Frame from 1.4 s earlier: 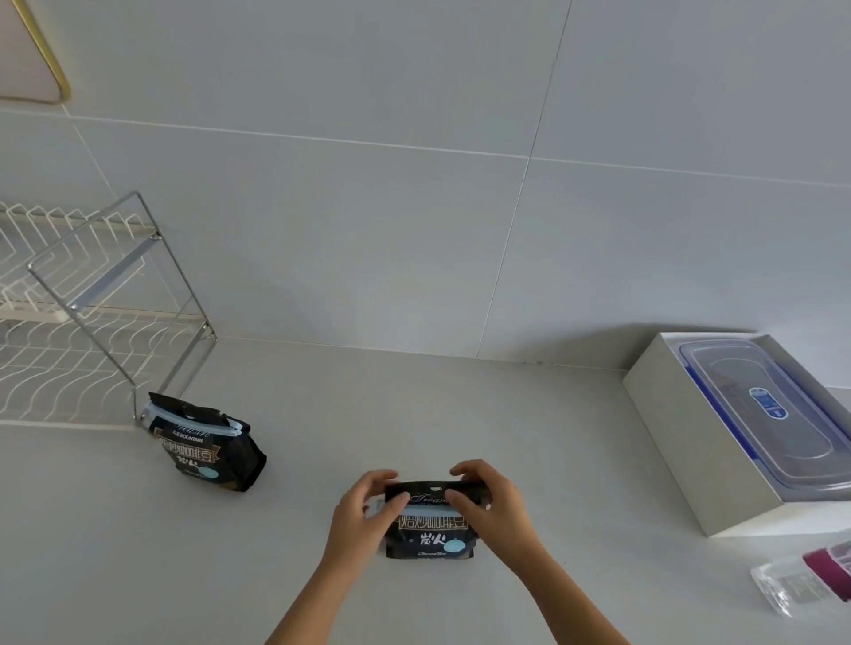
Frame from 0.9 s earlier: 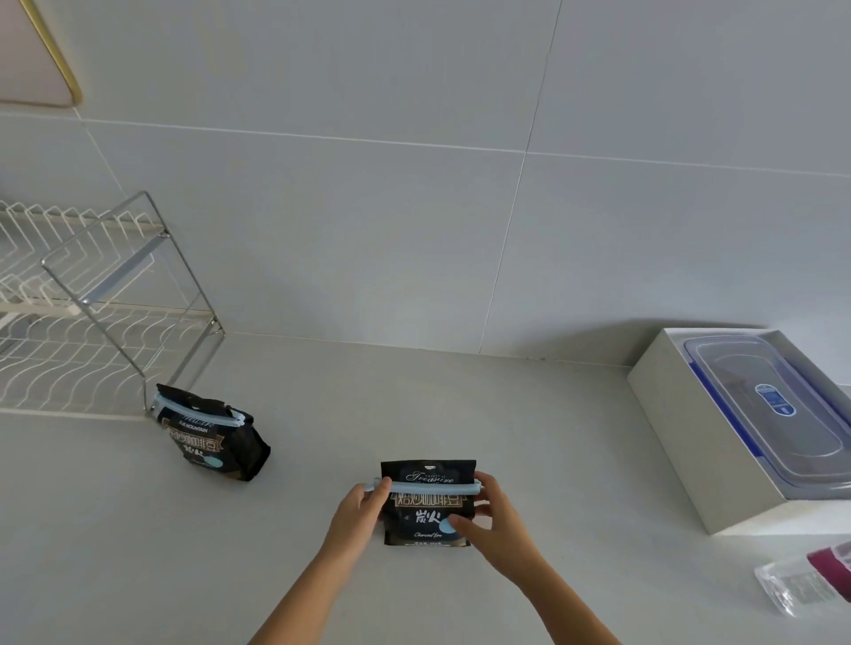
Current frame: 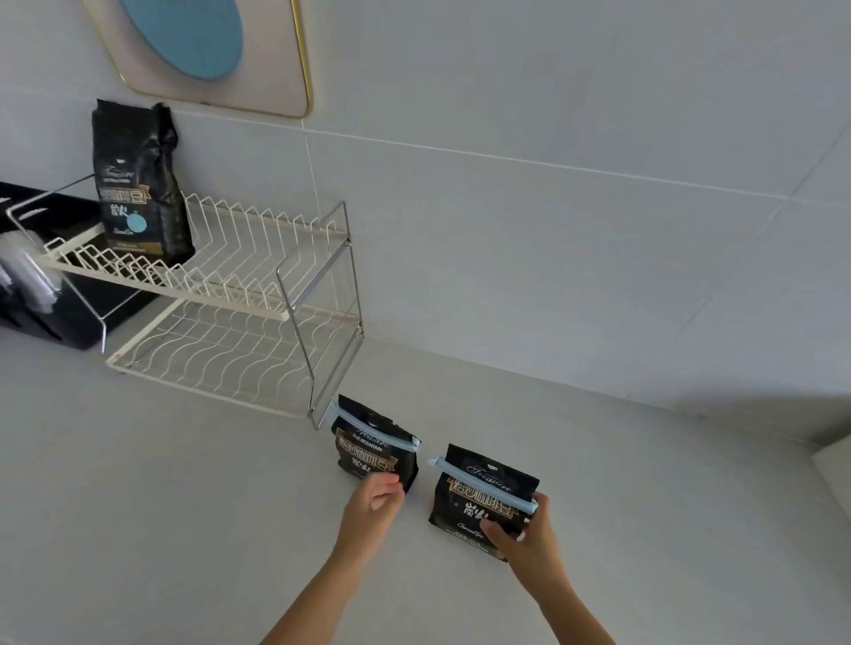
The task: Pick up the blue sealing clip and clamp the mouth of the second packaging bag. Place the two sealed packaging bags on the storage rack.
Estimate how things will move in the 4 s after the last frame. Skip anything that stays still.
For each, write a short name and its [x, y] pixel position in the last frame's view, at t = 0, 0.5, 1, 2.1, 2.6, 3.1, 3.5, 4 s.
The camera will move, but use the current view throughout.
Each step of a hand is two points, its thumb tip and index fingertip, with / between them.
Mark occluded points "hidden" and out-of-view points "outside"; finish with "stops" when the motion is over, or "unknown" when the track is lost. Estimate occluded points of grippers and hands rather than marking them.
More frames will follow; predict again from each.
black coffee bag with blue sealing clip: [481, 501] [457, 492] [460, 490] [395, 334] [262, 160] [256, 199] [262, 222] [265, 228]
black coffee bag with blue sealing clip: [375, 446] [375, 442] [372, 449] [234, 326] [120, 157] [200, 204] [220, 218] [216, 215]
left hand: [404, 491]/[405, 479] [355, 434]/[342, 389] [354, 464]/[355, 428] [214, 359]/[204, 319] [74, 160]/[78, 130] [171, 199]/[176, 180] [186, 198]/[197, 190] [229, 225]/[170, 170]
right hand: [483, 525]/[513, 498] [465, 492]/[497, 453] [460, 486]/[473, 483] [381, 359]/[397, 334] [251, 184]/[276, 153] [304, 199]/[289, 196] [290, 208]/[267, 194] [293, 206]/[250, 199]

